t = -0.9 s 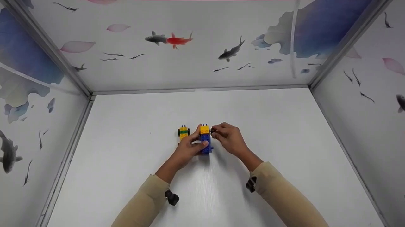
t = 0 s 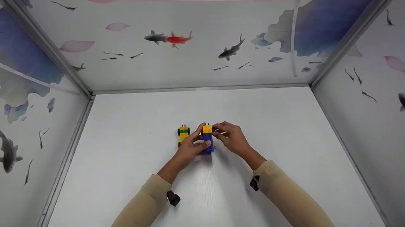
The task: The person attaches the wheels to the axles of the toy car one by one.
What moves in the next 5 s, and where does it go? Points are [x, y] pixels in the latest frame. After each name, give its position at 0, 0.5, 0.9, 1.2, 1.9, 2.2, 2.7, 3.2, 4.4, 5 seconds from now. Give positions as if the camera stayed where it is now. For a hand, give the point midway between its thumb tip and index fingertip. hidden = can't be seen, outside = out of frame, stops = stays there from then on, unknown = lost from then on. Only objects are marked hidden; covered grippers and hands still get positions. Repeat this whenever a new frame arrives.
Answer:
small black toy wheel: hidden [234, 141] [234, 140] [233, 139] [219, 140] [216, 144] stops
right hand: [215, 131] [227, 138] [234, 143] [233, 140] [221, 143] [218, 145] [217, 145] [216, 145] [213, 136] [212, 134]

